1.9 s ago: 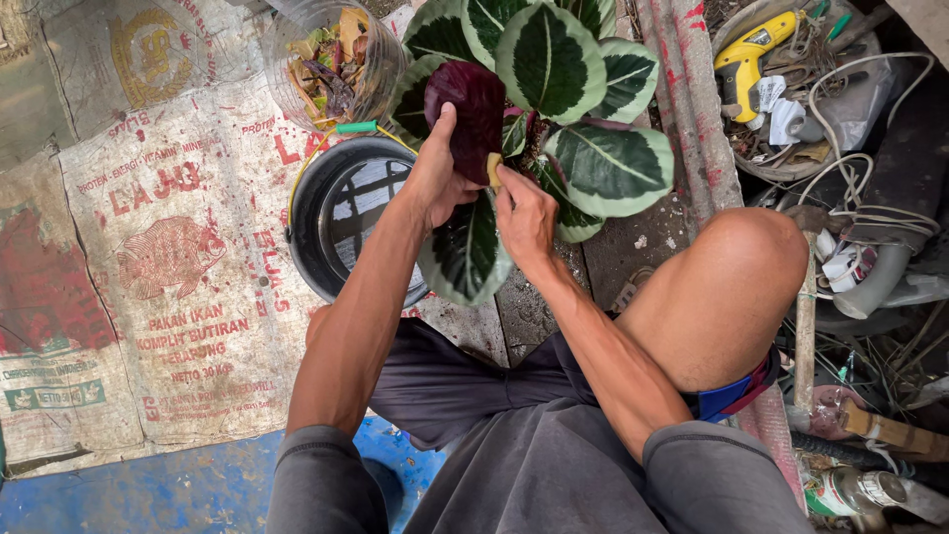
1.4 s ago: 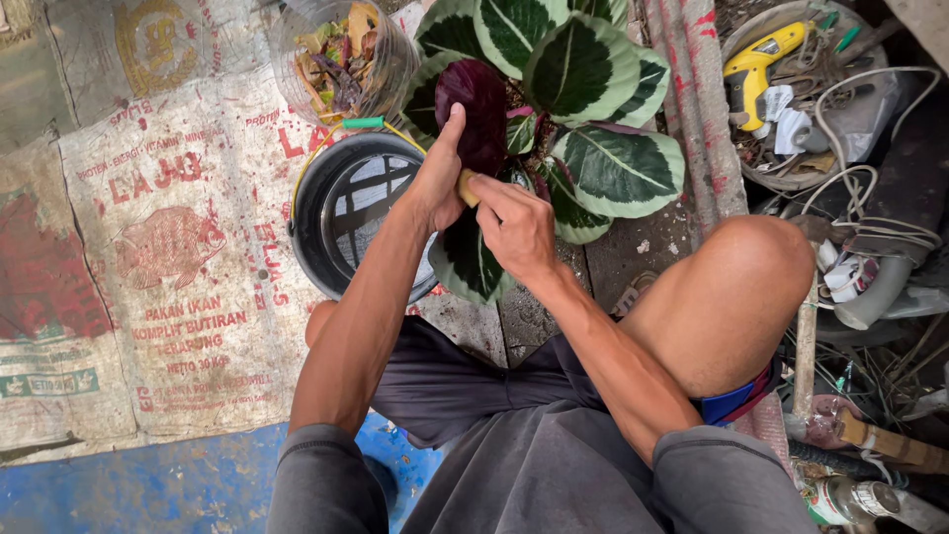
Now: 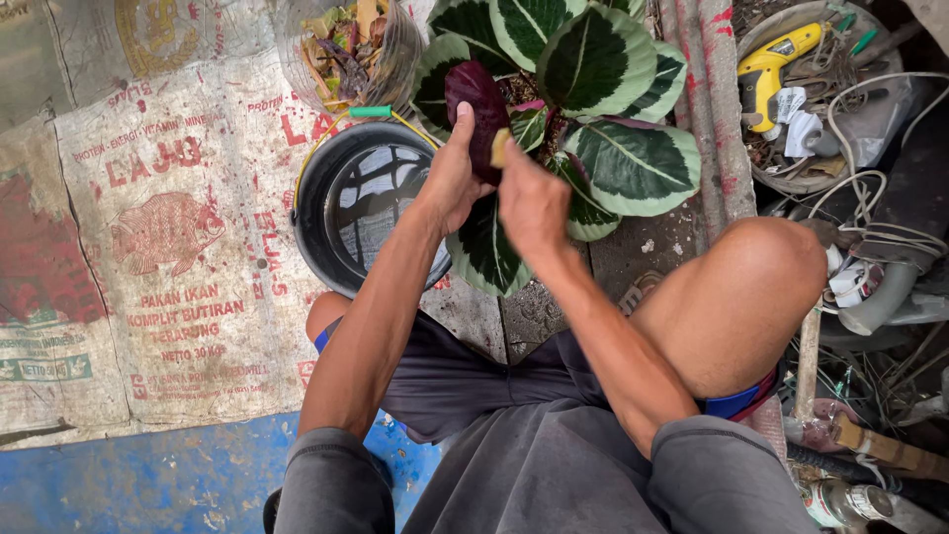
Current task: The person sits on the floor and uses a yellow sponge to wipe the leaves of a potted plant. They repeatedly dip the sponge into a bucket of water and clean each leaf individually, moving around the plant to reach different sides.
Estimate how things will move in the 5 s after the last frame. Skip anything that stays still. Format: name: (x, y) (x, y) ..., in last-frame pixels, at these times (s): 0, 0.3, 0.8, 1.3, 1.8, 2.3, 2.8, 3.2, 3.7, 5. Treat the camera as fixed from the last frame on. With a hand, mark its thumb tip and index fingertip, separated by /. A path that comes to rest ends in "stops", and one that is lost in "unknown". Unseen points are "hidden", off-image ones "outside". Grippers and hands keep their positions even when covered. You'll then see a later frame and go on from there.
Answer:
yellow sponge: (500, 147) (505, 149) (512, 126) (528, 121) (481, 180) (514, 138) (456, 194) (475, 159) (568, 109) hidden
left hand: (463, 106)/(505, 124) (460, 108)/(502, 119) (465, 124)/(508, 127) (474, 127)/(501, 135) (442, 121)/(481, 121) (457, 134)/(493, 127) (449, 139)/(478, 146) (462, 148)/(492, 141) (483, 153)/(490, 141) (497, 210)/(505, 192)
right hand: (513, 170)/(513, 150) (527, 164)/(526, 134) (522, 145)/(527, 114) (540, 137)/(542, 106) (506, 191)/(497, 167) (533, 156)/(530, 127) (476, 210)/(464, 188) (491, 179)/(483, 152) (589, 129)/(589, 99) unknown

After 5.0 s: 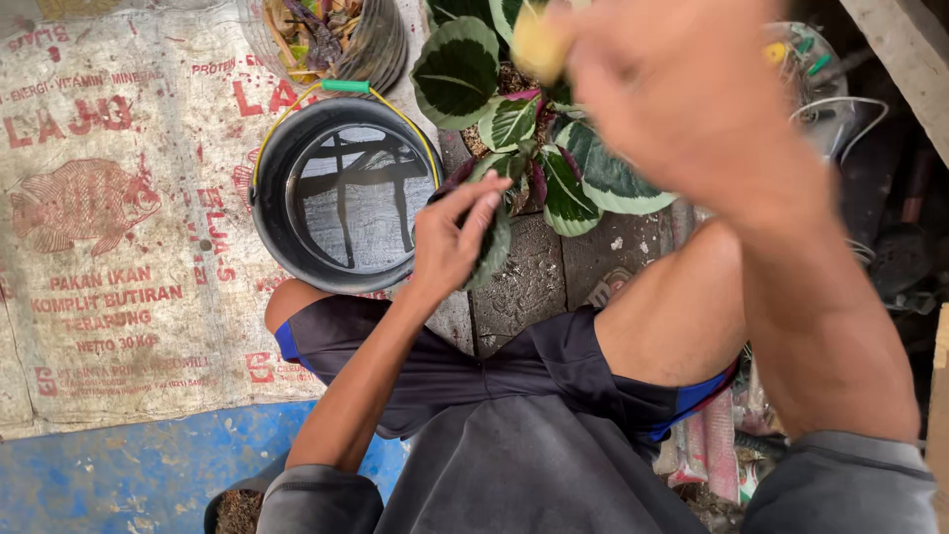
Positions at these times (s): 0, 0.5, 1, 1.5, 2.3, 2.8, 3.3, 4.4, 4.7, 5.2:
yellow sponge: hidden hidden (505, 181) (508, 158) (667, 40) (493, 175) (488, 188) (790, 159) (714, 249) (588, 279)
potted plant with green and purple leaves: (537, 111) (543, 104) (545, 109) (543, 111) (539, 110) (530, 106) (528, 106) (539, 138) (543, 125) (522, 104)
left hand: (495, 199)/(504, 180) (502, 211)/(499, 201) (514, 194)/(475, 132) (515, 175)/(456, 113) (496, 193)/(461, 144) (496, 202)/(452, 167) (493, 199)/(430, 141) (521, 312)/(524, 298) (535, 211)/(534, 187) (463, 145)/(482, 130)

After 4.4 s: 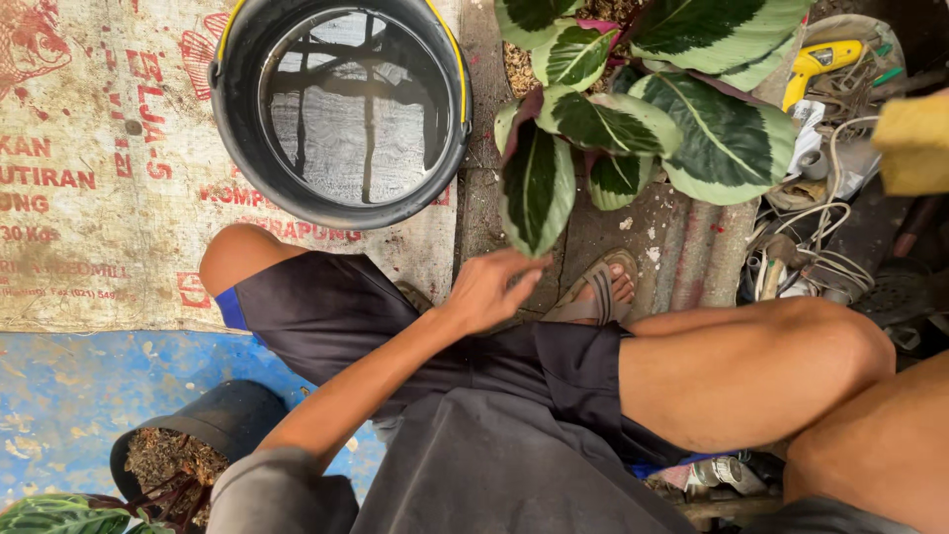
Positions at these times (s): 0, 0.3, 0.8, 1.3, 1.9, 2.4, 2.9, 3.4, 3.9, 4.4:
yellow sponge: (912, 144) (850, 225) (664, 243) (617, 160) (568, 74) (585, 73) (519, 77) (538, 61) (523, 63) (501, 71)
potted plant with green and purple leaves: (615, 74) (615, 62) (571, 41) (590, 19) outside outside stops
left hand: (531, 275)/(534, 260) (554, 169)/(556, 143) (483, 79)/(502, 68) (522, 145)/(529, 140) (479, 87)/(517, 67) (470, 77)/(520, 55) (487, 84)/(529, 61) (494, 89)/(528, 52) (491, 83)/(529, 66) (484, 82)/(521, 59)
right hand: (921, 159)/(885, 155) (917, 213)/(866, 203) (696, 244)/(676, 226) (578, 267)/(595, 261) (585, 82)/(582, 65) (600, 97)/(587, 84) (553, 90)/(530, 68) (550, 69)/(535, 51) (542, 85)/(525, 64) (528, 86)/(514, 64)

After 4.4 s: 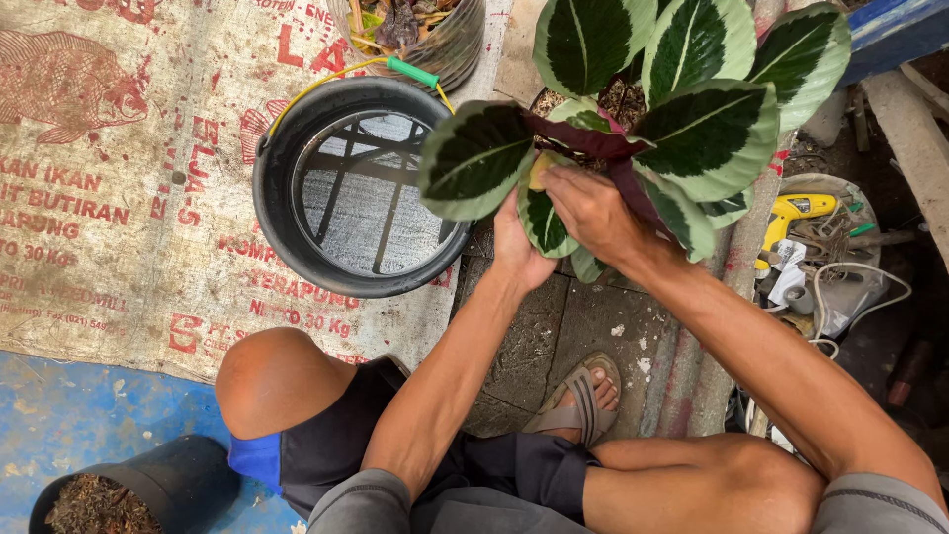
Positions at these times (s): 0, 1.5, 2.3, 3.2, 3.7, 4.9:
yellow sponge: (541, 172) (550, 188) (561, 212) (573, 160) (518, 181) (625, 231)
left hand: (524, 178)/(558, 166) (503, 184)/(539, 165) (494, 185)/(539, 164) (513, 186)/(554, 167) (504, 185)/(547, 173) (547, 244)/(521, 206)
right hand: (562, 187)/(553, 168) (576, 191)/(557, 177) (583, 215)/(568, 204) (588, 170)/(581, 165) (540, 188)/(532, 173) (643, 230)/(634, 218)

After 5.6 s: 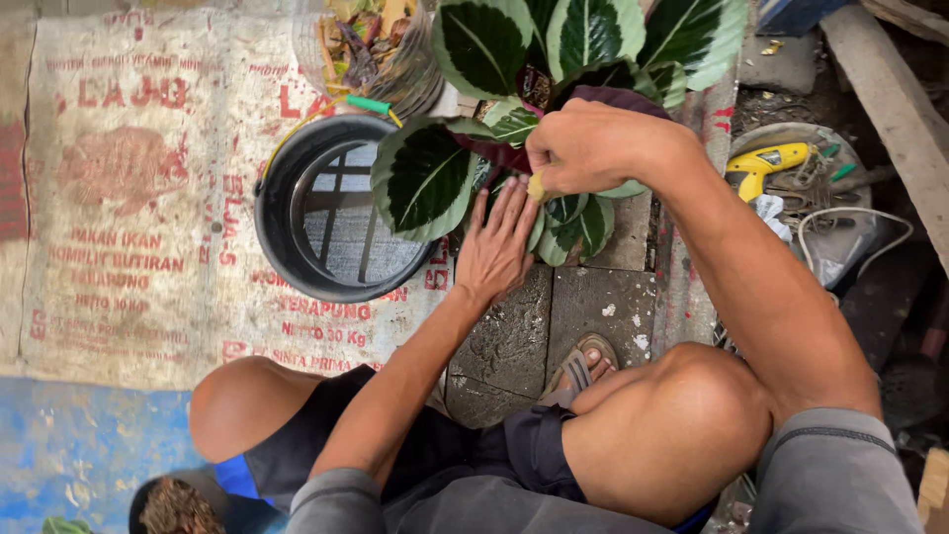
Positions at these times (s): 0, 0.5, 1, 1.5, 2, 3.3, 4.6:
yellow sponge: (537, 187) (558, 171) (476, 290) (541, 128) (536, 130) (506, 120) (511, 194)
potted plant with green and purple leaves: (552, 107) (527, 114) (548, 129) (544, 113) (540, 110) (537, 118) (536, 118)
left hand: (525, 243)/(528, 182) (523, 173)/(527, 175) (504, 118)/(528, 127) (492, 117)/(518, 126) (484, 117)/(515, 125) (474, 121)/(508, 131) (512, 165)/(519, 131)
right hand: (543, 189)/(555, 173) (542, 166)/(550, 157) (475, 266)/(475, 264) (541, 145)/(550, 135) (545, 127)/(546, 119) (507, 138)/(515, 114) (534, 182)/(524, 174)

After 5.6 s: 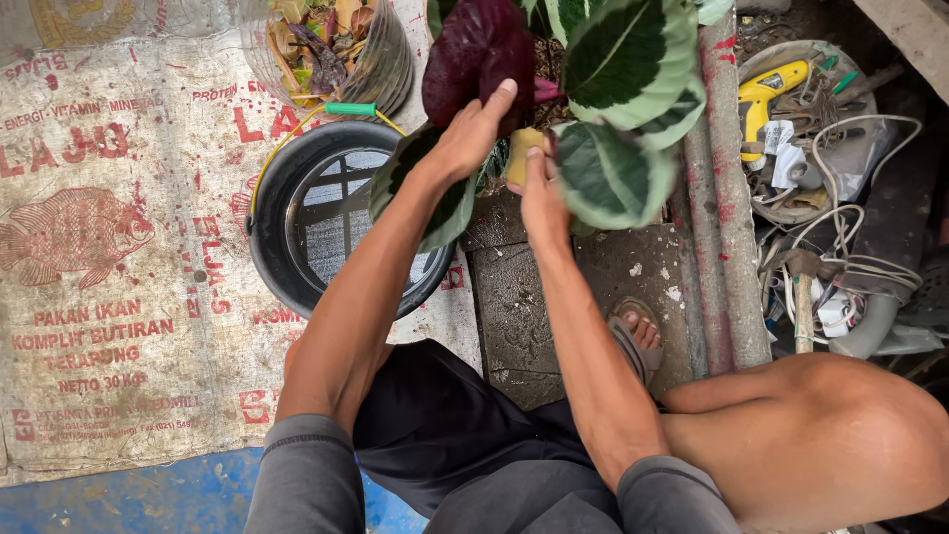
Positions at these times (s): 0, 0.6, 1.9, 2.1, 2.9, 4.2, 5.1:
yellow sponge: (525, 154) (524, 144) (521, 129) (505, 145) (503, 136) hidden (462, 169)
left hand: (508, 85)/(478, 105) (490, 81)/(489, 100) (477, 74)/(517, 99) (473, 72)/(508, 95) (488, 86)/(495, 105) (478, 109)/(493, 136) (464, 114)/(486, 140)
right hand: (541, 145)/(537, 132) (533, 132)/(537, 133) (523, 143)/(531, 134) (513, 156)/(519, 146) (522, 150)/(525, 123) (494, 172)/(489, 149) (486, 176)/(479, 153)

